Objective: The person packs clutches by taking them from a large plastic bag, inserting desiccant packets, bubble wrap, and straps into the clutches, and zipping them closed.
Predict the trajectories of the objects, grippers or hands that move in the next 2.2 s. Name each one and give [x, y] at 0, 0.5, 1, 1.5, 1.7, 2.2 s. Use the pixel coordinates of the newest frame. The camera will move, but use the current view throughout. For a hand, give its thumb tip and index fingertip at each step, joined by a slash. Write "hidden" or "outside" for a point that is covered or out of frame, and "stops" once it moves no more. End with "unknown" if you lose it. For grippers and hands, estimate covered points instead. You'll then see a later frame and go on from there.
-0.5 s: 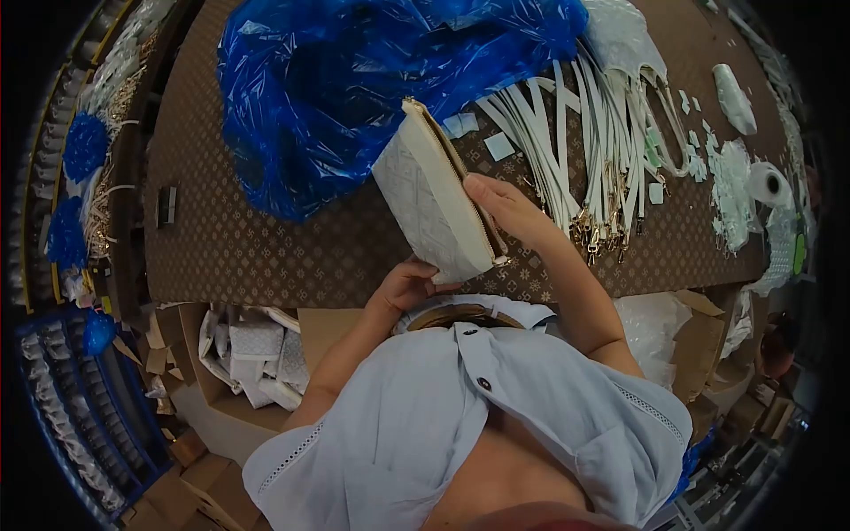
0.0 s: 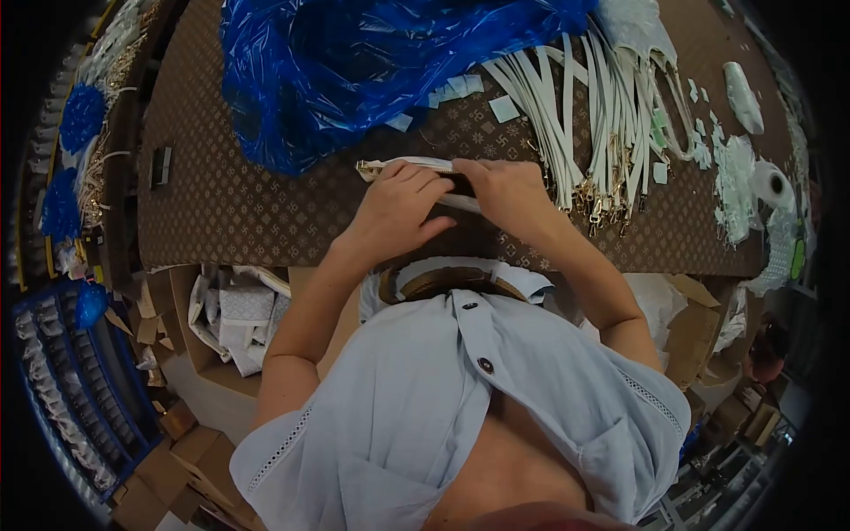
white zippered clutch: [436, 186] [470, 178] [476, 184] [474, 188] [477, 186] [476, 179]
small square desiccant packet: [503, 109] [503, 109] [501, 107] [493, 99] [489, 94] [517, 106]
left hand: [448, 210]/[445, 197] [479, 221]/[488, 206] [464, 215]/[471, 207] [465, 212]/[476, 205] [467, 208]/[476, 201] [461, 209]/[466, 200]
right hand: [476, 180]/[462, 167] [498, 150]/[492, 140] [492, 123]/[508, 98] [480, 92]/[478, 86] [497, 93]/[497, 92] [561, 132]/[559, 127]

